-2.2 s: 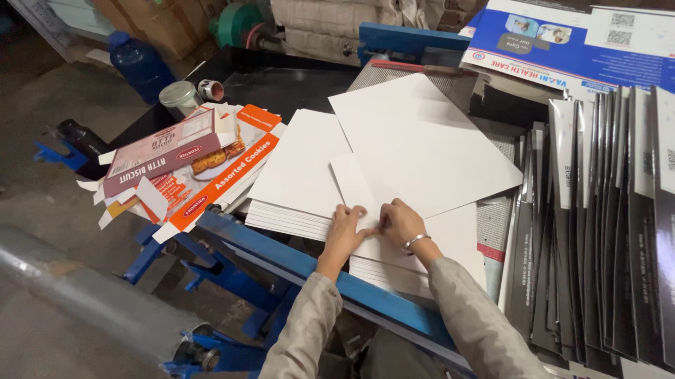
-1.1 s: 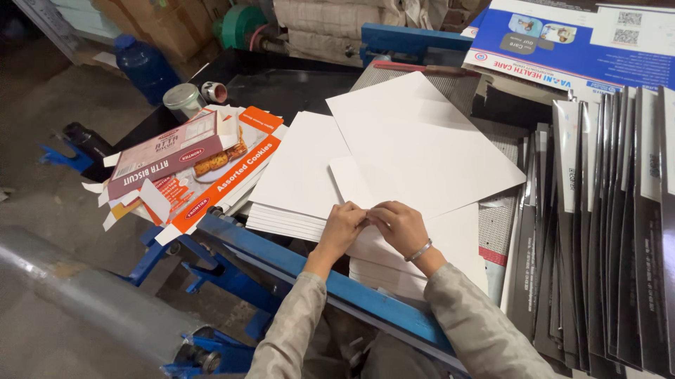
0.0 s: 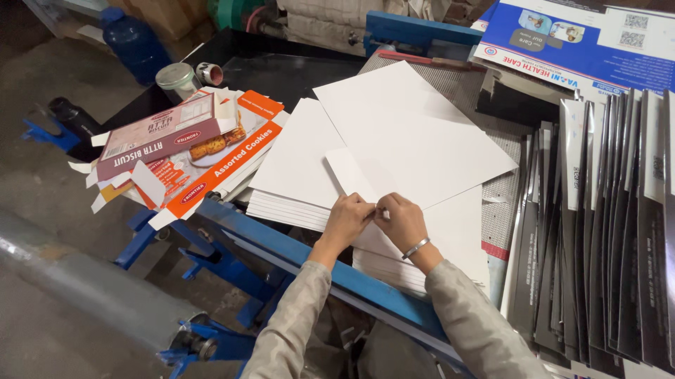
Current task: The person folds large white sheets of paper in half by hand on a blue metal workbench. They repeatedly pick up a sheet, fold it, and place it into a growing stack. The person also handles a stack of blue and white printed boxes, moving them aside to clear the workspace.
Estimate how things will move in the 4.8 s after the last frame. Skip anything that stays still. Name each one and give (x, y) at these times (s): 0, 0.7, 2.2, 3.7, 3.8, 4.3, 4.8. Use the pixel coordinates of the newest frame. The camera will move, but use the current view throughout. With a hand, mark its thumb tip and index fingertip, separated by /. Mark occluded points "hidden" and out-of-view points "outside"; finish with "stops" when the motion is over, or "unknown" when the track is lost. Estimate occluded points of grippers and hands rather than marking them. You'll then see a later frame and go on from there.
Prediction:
white folder sheet with blue printed side: (411, 139) (387, 160) (357, 167) (358, 163) (359, 159) (372, 162) (368, 167)
left hand: (376, 214)/(373, 212) (395, 233)/(387, 224) (371, 208)/(368, 186) (408, 241)/(409, 213) (407, 233)/(411, 218) (354, 209)/(365, 197) (411, 237)/(413, 224)
right hand: (377, 215)/(381, 210) (433, 274)/(433, 266) (444, 217)/(453, 213) (424, 237)/(423, 221) (419, 237)/(416, 228) (421, 233)/(428, 237) (417, 233)/(420, 230)

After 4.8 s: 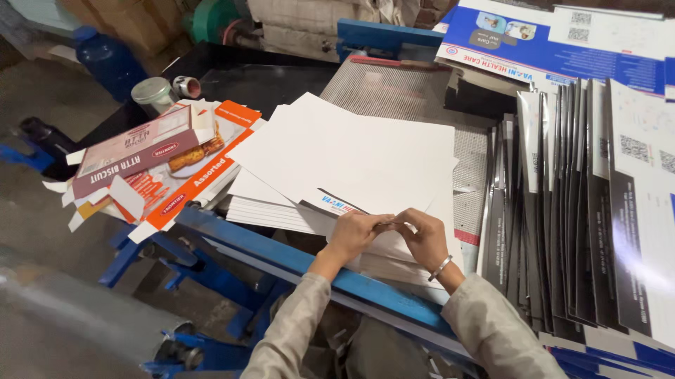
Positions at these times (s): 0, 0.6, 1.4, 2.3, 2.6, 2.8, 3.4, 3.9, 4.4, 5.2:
white folder sheet with blue printed side: (343, 163) (368, 162) (404, 172) outside outside outside outside outside (655, 205) (655, 205)
white folder sheet with blue printed side: (258, 187) (258, 187) (258, 187) (258, 187) (258, 187) (258, 187) (258, 187) (258, 187) (354, 181) (336, 168)
left hand: (389, 228)/(391, 216) (395, 224)/(392, 219) (316, 180)/(323, 166) (436, 216)/(428, 204) (369, 215)/(370, 212) (385, 221)/(370, 207) (655, 277)/(556, 210) (621, 280)/(554, 233) (378, 269)/(374, 207) (365, 212)/(347, 201)
right hand: (394, 224)/(397, 221) (399, 224)/(402, 218) (432, 222)/(460, 196) outside (673, 338)/(660, 288) outside outside outside (485, 274)/(475, 213) (447, 210)/(452, 215)

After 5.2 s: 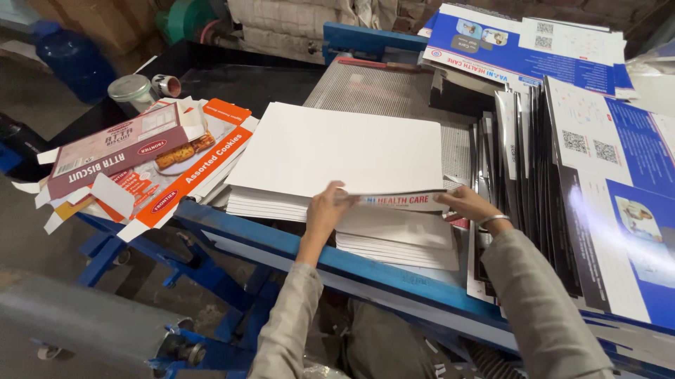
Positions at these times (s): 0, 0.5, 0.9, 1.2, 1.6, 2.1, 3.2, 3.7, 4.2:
white folder sheet with blue printed side: (340, 156) (340, 162) (337, 165) (340, 160) (340, 152) (340, 153) (391, 133) (391, 136) (394, 130)
left hand: (362, 200)/(342, 192) (354, 206)/(346, 184) (352, 203)/(338, 185) (394, 194)/(383, 173) (402, 175)/(383, 159) (331, 174)/(316, 181) (354, 214)/(346, 198) (345, 224)/(332, 191) (363, 202)/(362, 195)
right hand: (435, 198)/(439, 204) (361, 200)/(365, 170) (398, 190)/(417, 169) (422, 184)/(433, 162) (431, 185)/(438, 165) (419, 213)/(422, 207) (359, 208)/(367, 204) (370, 210)/(365, 202) (373, 193)/(371, 189)

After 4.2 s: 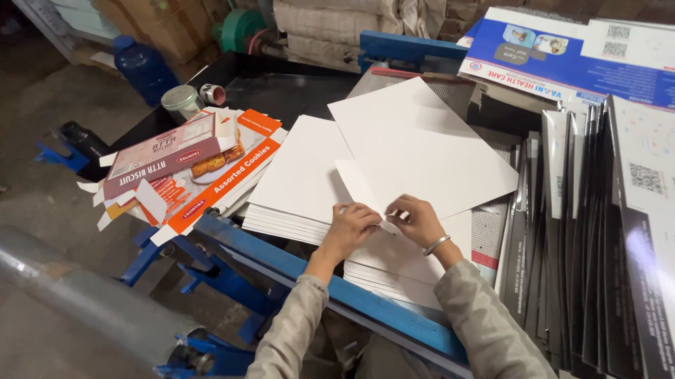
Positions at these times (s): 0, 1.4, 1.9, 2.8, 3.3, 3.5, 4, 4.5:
white folder sheet with blue printed side: (420, 153) (417, 152) (415, 154) (391, 171) (339, 179) (341, 180) (349, 186) (347, 183)
left hand: (378, 229)/(378, 221) (376, 226)/(377, 224) (376, 224)/(375, 220) (385, 237)/(382, 235) (385, 239)/(380, 238) (386, 240)/(377, 235) (361, 216)/(340, 195) (363, 228)/(355, 200)
right hand: (390, 221)/(388, 216) (383, 221)/(380, 217) (426, 227)/(428, 221) (400, 245)/(402, 245) (393, 247)/(397, 244) (395, 247)/(397, 246) (440, 251)/(445, 249) (345, 242)/(355, 209)

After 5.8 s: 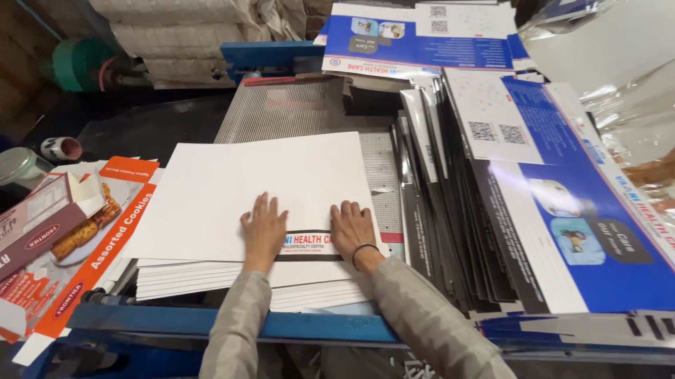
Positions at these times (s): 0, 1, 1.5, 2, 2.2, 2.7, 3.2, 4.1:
white folder sheet with blue printed side: (258, 198) (250, 243) (419, 217) (537, 199) (575, 193) (559, 202) (520, 215) (520, 215)
white folder sheet with blue printed side: (162, 349) (162, 349) (162, 349) (162, 349) (162, 349) (162, 349) (174, 303) (211, 240)
left hand: (285, 213)/(273, 199) (274, 258)/(280, 251) (119, 262)/(24, 256) (270, 263)/(238, 236) (271, 257)/(242, 235) (286, 275)/(257, 241) (293, 303)/(268, 246) (287, 233)/(274, 218)
right hand: (334, 222)/(336, 210) (334, 279)/(347, 277) unknown

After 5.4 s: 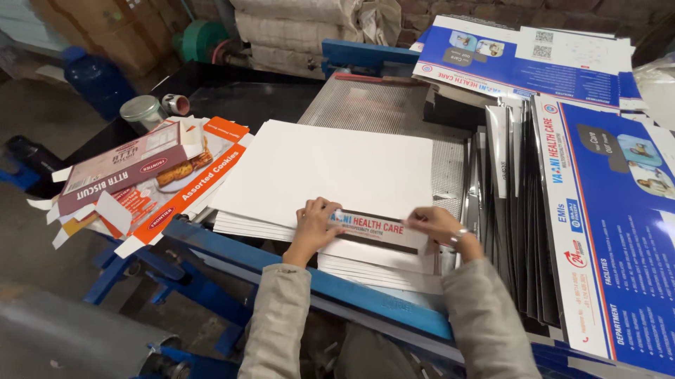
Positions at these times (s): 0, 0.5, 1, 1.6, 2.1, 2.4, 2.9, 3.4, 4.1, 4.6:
white folder sheet with blue printed side: (327, 179) (350, 167) (377, 158) (378, 154) (380, 150) (375, 149) (373, 150) (373, 151) (361, 162) (353, 166)
left hand: (344, 231)/(339, 209) (308, 203)/(311, 188) (341, 240)/(337, 228) (329, 248)/(325, 212) (339, 227)/(340, 216) (335, 226)/(335, 219) (334, 227)/(334, 226) (336, 224)/(337, 223) (345, 231)/(339, 227) (350, 230)/(333, 233)
right hand: (401, 224)/(408, 226) (366, 241)/(354, 240) (343, 236)/(347, 231) (359, 229)/(351, 226) (341, 218)/(340, 213) (333, 219)/(330, 213) (333, 224)/(334, 218) (332, 219)/(332, 215) (445, 367)/(439, 358) (356, 237)/(355, 232)

